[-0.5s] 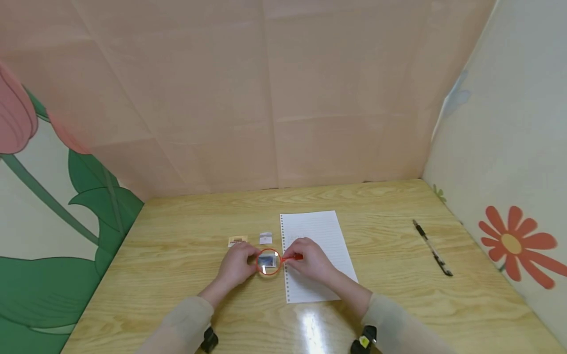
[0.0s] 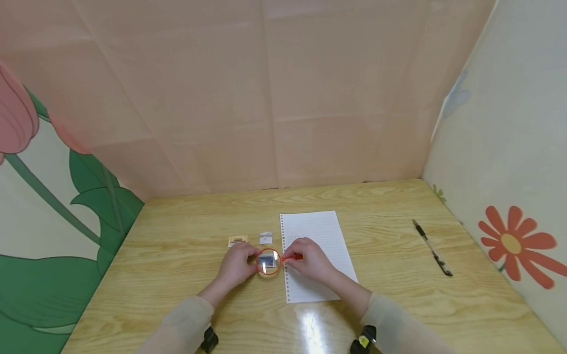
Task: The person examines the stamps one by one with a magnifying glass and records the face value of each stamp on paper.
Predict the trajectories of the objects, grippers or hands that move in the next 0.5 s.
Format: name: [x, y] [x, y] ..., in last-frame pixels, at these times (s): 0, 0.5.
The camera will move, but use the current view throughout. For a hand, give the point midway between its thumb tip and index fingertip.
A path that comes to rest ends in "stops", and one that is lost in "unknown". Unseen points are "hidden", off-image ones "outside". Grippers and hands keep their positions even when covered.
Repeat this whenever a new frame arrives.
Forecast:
red magnifying glass: [279, 260] [315, 243]
right hand: [295, 261] [330, 245]

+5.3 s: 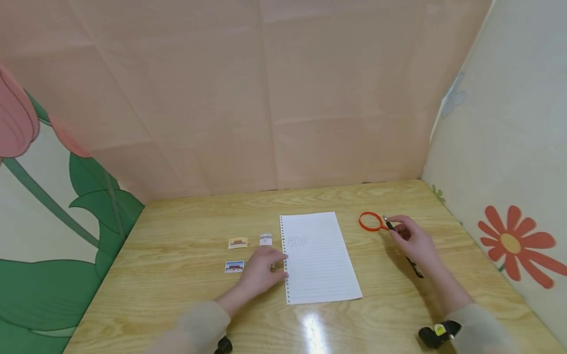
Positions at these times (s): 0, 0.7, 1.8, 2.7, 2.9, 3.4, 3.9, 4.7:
black pen: [403, 247] [364, 251] [347, 228] [342, 230] [342, 231] [347, 231] stops
left hand: [297, 266] [321, 278] stops
right hand: [400, 226] [366, 229] [337, 233] [336, 238] [336, 240] [339, 238] stops

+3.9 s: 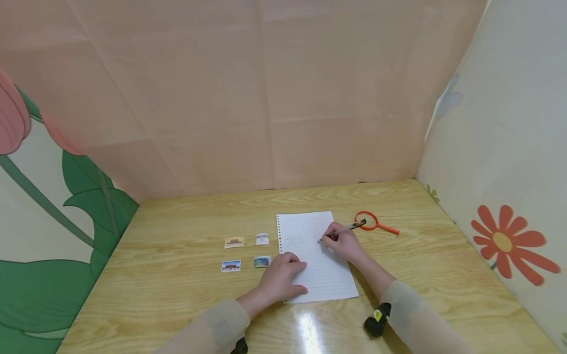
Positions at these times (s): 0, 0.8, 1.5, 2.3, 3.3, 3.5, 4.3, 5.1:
black pen: [342, 231] [344, 229] [351, 229] [351, 231] [354, 227] stops
right hand: [336, 238] [338, 235] [343, 235] [344, 238] [344, 233] [348, 234] stops

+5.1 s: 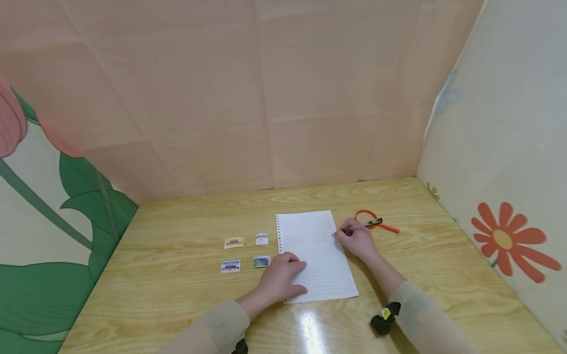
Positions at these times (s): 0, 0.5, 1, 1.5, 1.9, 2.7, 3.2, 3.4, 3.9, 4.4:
black pen: [358, 227] [357, 227] [357, 229] [356, 227] [357, 228] [362, 224] [371, 218] [375, 222] [365, 249] [387, 249]
right hand: [350, 233] [349, 233] [348, 236] [349, 234] [351, 237] [351, 230] [357, 227] [361, 226] [365, 225] [380, 227]

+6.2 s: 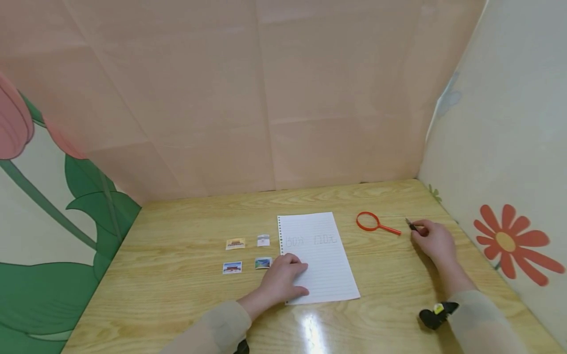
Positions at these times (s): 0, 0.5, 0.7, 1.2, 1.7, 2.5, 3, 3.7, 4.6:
red magnifying glass: [377, 225] [377, 225] [377, 225] [378, 225] [378, 225] [374, 227] [354, 225] [307, 234] [256, 242]
left hand: [319, 279] [319, 279] [319, 279] [319, 278] [314, 268] [275, 245] [251, 237] [244, 242] [242, 243]
right hand: [424, 228] [420, 222] [409, 221] [393, 224] [392, 225] [387, 228] [368, 228] [321, 236] [271, 243]

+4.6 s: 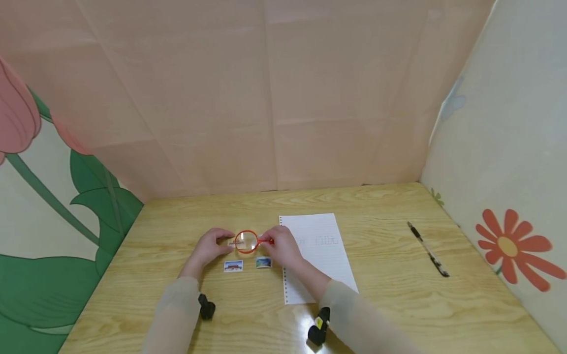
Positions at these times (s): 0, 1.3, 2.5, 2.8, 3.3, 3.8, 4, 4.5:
red magnifying glass: [257, 241] [249, 242] [293, 237] [328, 236] [366, 234] [375, 230] stops
right hand: [272, 243] [263, 244] [307, 240] [342, 240] [379, 237] [389, 233] stops

